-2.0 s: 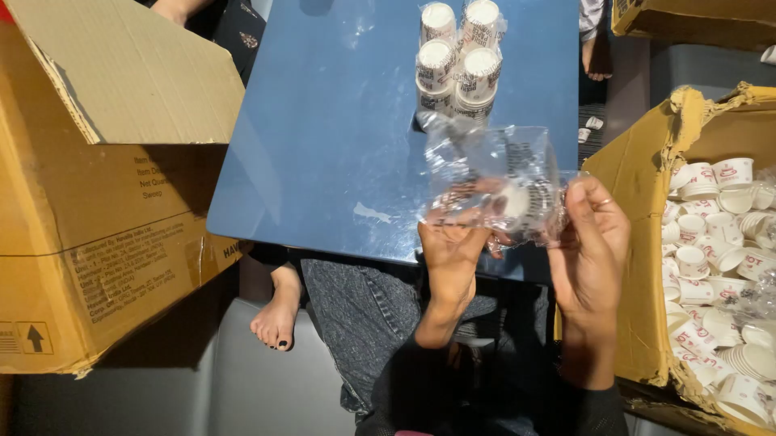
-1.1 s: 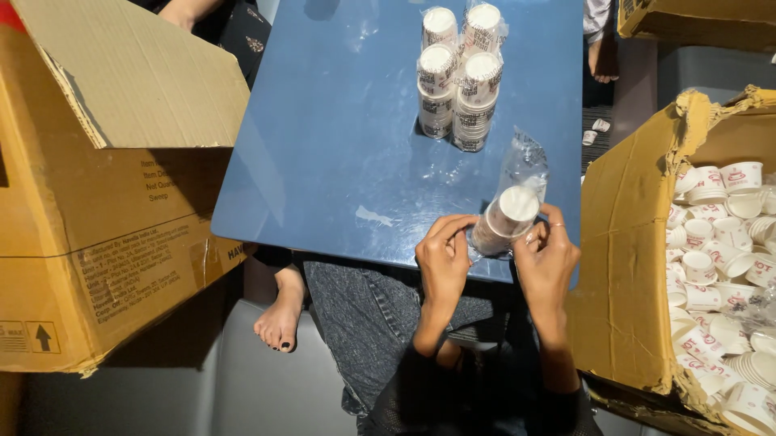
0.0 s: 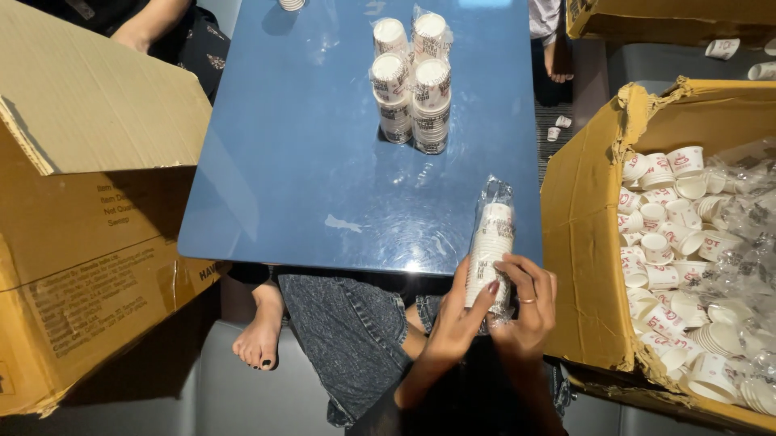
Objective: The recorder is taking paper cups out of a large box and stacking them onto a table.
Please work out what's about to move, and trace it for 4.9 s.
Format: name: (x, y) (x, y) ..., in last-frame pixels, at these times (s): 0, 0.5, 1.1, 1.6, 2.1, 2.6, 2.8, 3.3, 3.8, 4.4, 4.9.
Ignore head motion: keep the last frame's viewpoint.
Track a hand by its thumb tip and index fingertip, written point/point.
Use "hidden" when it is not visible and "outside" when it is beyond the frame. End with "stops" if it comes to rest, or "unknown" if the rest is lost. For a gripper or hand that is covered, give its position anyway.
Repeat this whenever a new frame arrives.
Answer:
tall stack of paper cups: (490, 257) (505, 253) (487, 253) (483, 252) (489, 251) (474, 257) (477, 257) (483, 255) (404, 141) (405, 135) (405, 135)
clear printed plastic sleeve: (491, 249) (502, 262) (486, 260) (483, 249) (487, 249) (473, 254) (476, 255) (481, 254) (404, 141) (405, 135) (405, 135)
left hand: (492, 286)/(481, 251) (466, 332)/(474, 327) (471, 311)/(489, 263) (473, 291)/(465, 267) (472, 328)/(481, 284) (459, 302)/(458, 280) (446, 308)/(452, 274) (454, 290)/(438, 236) (403, 179)/(380, 143) (399, 183)/(374, 147) (511, 236)/(519, 228)
right hand: (489, 289)/(504, 265) (499, 285)/(515, 264) (485, 295)/(501, 272) (473, 316)/(477, 303) (483, 308)/(493, 300) (484, 302)/(482, 305) (491, 297)/(493, 290) (455, 266)/(481, 239) (410, 224)/(419, 172) (414, 230)/(416, 192) (640, 351)/(627, 325)

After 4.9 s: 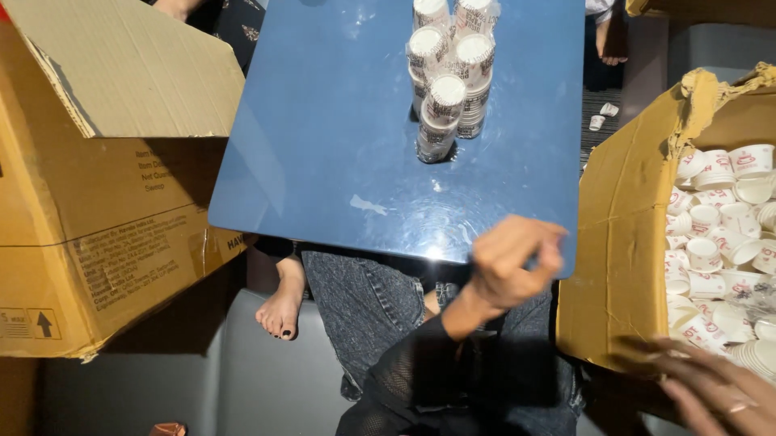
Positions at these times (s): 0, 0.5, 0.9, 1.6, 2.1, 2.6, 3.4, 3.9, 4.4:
white paper cup with red print: hidden hidden hidden hidden hidden (744, 225) outside outside (773, 192)
left hand: (548, 242)/(557, 233) (755, 383)/(762, 366) (627, 326)/(626, 327) (677, 323)/(674, 323) (686, 325)/(687, 322) (755, 294)/(728, 219) (732, 284)/(724, 229) (717, 290)/(731, 265) (676, 267)/(672, 216)

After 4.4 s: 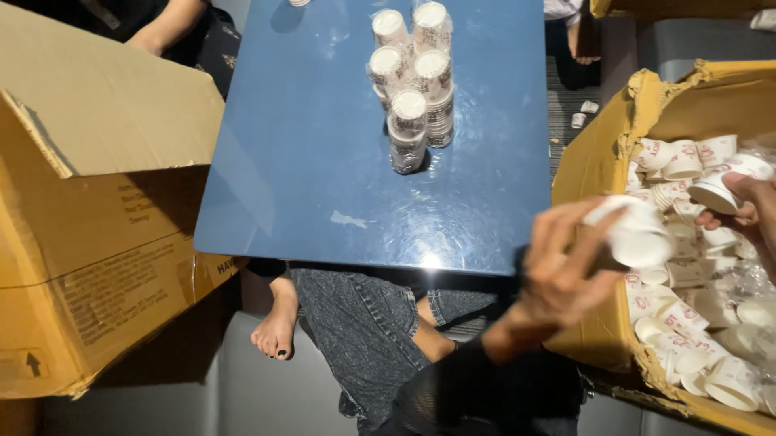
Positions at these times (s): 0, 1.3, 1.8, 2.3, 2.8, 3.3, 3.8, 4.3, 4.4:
white paper cup with red print: (730, 184) (504, 214) (528, 208) (510, 209) (515, 217) (506, 219) (521, 221) (510, 220) (510, 220)
white paper cup with red print: (633, 233) (491, 227) (483, 217) (478, 220) (480, 227) (481, 231) (488, 227) (502, 233) (502, 233)
left hand: (628, 267)/(617, 219) (505, 247)/(485, 201) (493, 236)/(476, 202) (493, 239)/(481, 200) (494, 245)/(480, 200) (500, 244)/(492, 200) (500, 245)/(492, 206) (512, 258)/(475, 184) (494, 245)/(457, 186)
right hand: (742, 182)/(716, 200) (486, 233)/(521, 210) (526, 214)/(545, 202) (498, 222)/(534, 202) (484, 232)/(538, 206) (490, 232)/(522, 210) (517, 233)/(545, 218) (526, 290)/(533, 266) (551, 312)/(555, 288)

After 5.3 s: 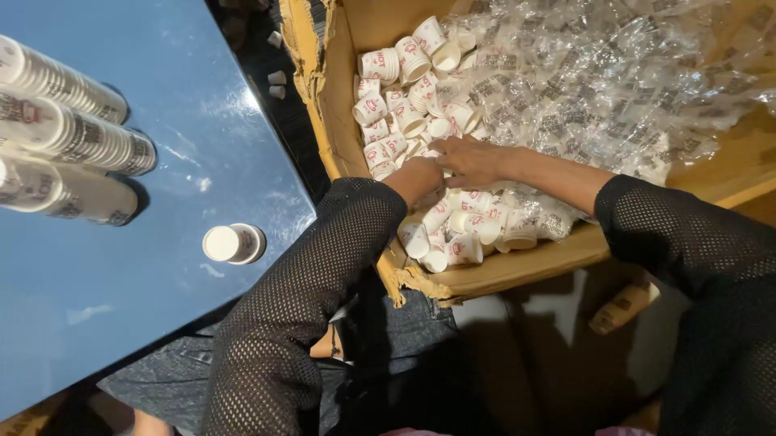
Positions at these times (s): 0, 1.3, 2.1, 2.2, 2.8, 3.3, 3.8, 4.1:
white paper cup with red print: hidden (371, 184) (260, 262) (259, 264) (262, 283) hidden hidden hidden
white paper cup with red print: hidden hidden (460, 59) (443, 83) (287, 253) (277, 261) (248, 244) (248, 244)
left hand: (439, 188)/(429, 189) (327, 195)/(344, 158) (251, 269)/(245, 262) (275, 282)/(260, 249) (282, 297)/(224, 230) (282, 299)/(212, 234) outside/(52, 418) outside
right hand: (450, 185)/(438, 169) (463, 173)/(433, 145) (461, 106)/(429, 79) (438, 137)/(412, 99) (258, 293)/(260, 257) (262, 302)/(260, 255) outside/(262, 435) outside

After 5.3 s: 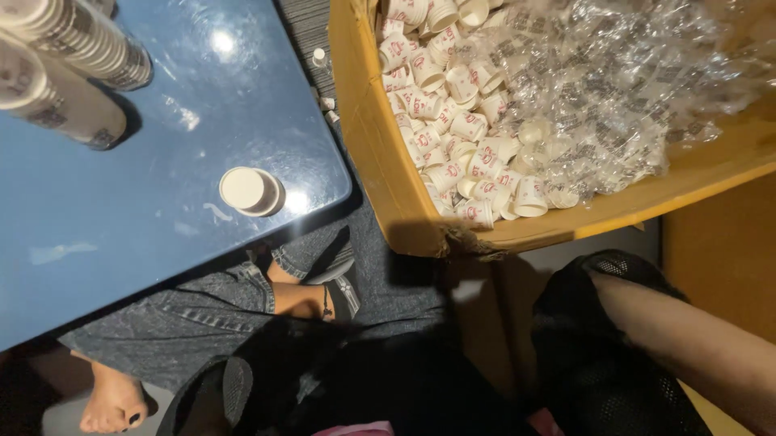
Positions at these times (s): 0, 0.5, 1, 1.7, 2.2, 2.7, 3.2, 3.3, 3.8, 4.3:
white paper cup with red print: hidden hidden hidden hidden hidden (259, 308) (299, 309) (307, 296) hidden hidden
white paper cup with red print: hidden hidden hidden hidden hidden (573, 41) (383, 301) (368, 305) (309, 285) (310, 265)

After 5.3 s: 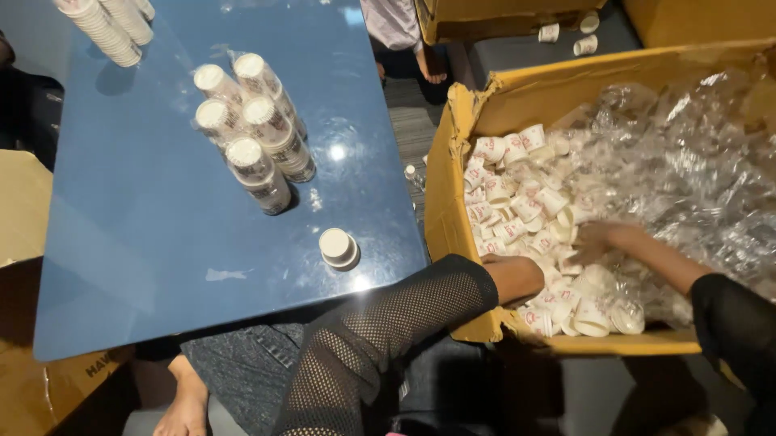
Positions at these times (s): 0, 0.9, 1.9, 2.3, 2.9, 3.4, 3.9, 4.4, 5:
crumpled clear plastic wrapper: hidden (510, 181) (554, 202) (527, 242) hidden hidden hidden hidden hidden
white paper cup with red print: hidden hidden hidden hidden hidden hidden (530, 192) (539, 172) (545, 173)
left hand: (496, 304)/(480, 292) (486, 249)/(484, 218) (522, 172)/(525, 163) (490, 226)/(498, 208) (486, 234)/(499, 216) (484, 240)/(492, 226) (481, 224)/(489, 214) (493, 215)/(497, 212) (399, 210)/(393, 159)
right hand: (562, 265)/(572, 241) (558, 173)/(558, 175) (558, 196)/(542, 191) (520, 240)/(509, 223) unknown

